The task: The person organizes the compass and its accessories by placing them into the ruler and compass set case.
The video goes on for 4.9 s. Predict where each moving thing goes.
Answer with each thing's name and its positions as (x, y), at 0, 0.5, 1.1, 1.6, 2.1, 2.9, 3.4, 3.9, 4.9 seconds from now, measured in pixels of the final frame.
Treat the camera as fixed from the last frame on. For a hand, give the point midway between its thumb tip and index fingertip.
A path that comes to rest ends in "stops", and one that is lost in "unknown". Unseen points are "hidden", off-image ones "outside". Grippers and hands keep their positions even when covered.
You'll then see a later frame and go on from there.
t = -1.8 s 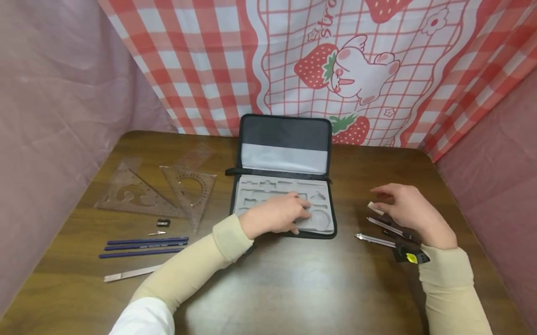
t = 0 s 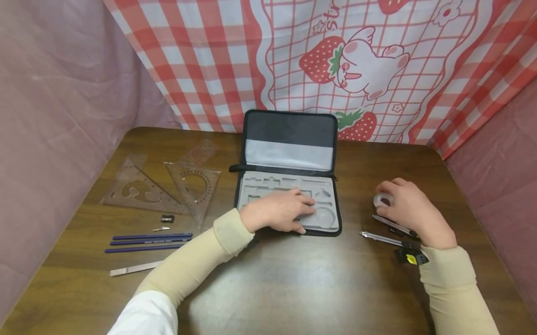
roll of clear tape: (383, 201) (338, 211) (326, 215) (326, 216) (325, 218) (322, 219) hidden hidden (323, 215)
right hand: (380, 201) (336, 210) (324, 215) (324, 217) (323, 217) (322, 216) (322, 218) (322, 219) (378, 201)

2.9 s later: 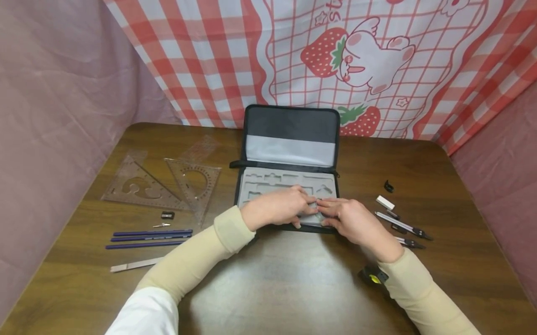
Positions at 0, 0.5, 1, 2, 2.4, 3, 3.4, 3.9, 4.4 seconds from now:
white eraser: (385, 202) (385, 202) (385, 202) (380, 199) (378, 198) (313, 176) (281, 173) (274, 174) (271, 177)
left hand: (314, 219) (313, 221) (315, 221) (313, 220) (313, 220) (298, 178) (289, 173) (275, 174) (272, 176)
right hand: (324, 214) (323, 216) (324, 217) (381, 198) (381, 198) (318, 177) (288, 173) (280, 175) (280, 177)

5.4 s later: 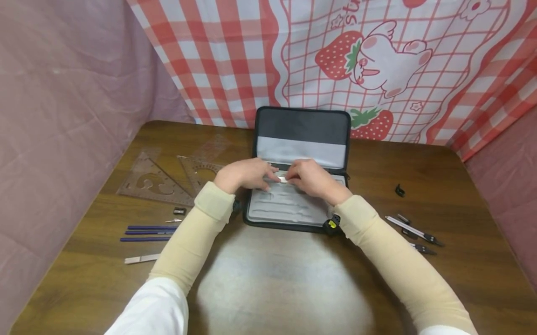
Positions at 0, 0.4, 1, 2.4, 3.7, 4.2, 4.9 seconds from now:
small dark lead refill tube: (404, 219) hidden hidden (331, 200) (339, 204) stops
silver compass with black head: (420, 248) (420, 248) (420, 248) (420, 248) (420, 248) (420, 248) (399, 238)
left hand: (281, 185) (281, 187) (280, 187) (308, 198) (328, 220) (325, 221) unknown
right hand: (292, 180) (337, 182) (403, 212) (335, 203) (348, 208) (351, 208) (406, 247)

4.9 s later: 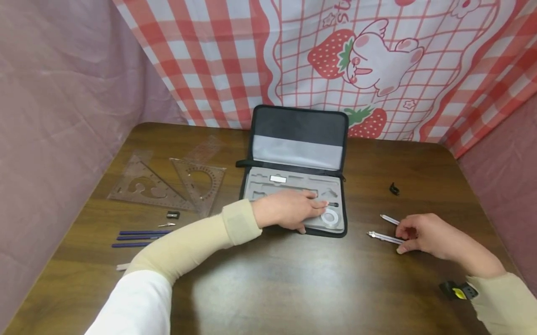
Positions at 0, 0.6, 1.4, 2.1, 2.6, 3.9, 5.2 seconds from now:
silver compass with black head: (393, 239) (392, 240) (369, 226) (280, 211) (275, 213) (281, 216) (280, 216)
right hand: (401, 246) (404, 243) (379, 230) (291, 211) (281, 212) (307, 215) (305, 215)

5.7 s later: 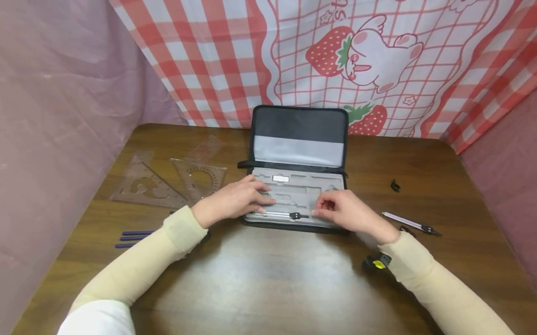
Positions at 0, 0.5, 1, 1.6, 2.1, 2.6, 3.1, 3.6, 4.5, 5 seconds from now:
silver compass with black head: (411, 223) (411, 223) (406, 221) (394, 210) (317, 202) (279, 205) (277, 204) (281, 204) stops
right hand: (321, 213) (408, 219) (424, 228) (411, 217) (334, 206) (296, 206) (291, 205) (301, 202) (301, 204) (312, 199)

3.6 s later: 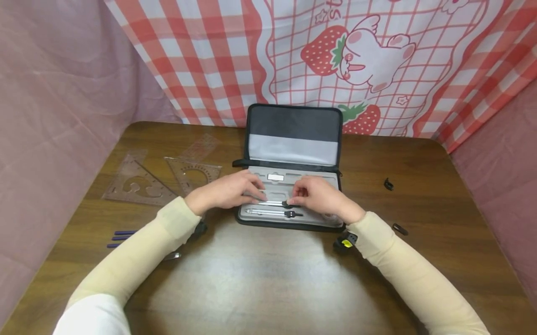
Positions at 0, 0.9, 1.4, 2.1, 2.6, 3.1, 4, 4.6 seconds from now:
black angled pen adapter: (388, 183) (388, 183) (388, 183) (388, 182) (385, 182) (364, 185) (324, 188) (324, 189)
left hand: (267, 201) (266, 204) (267, 215) (265, 214) (265, 214) (267, 210) stops
right hand: (296, 201) (296, 202) (307, 198) (390, 178) (387, 183) (367, 186) (331, 189) (333, 188)

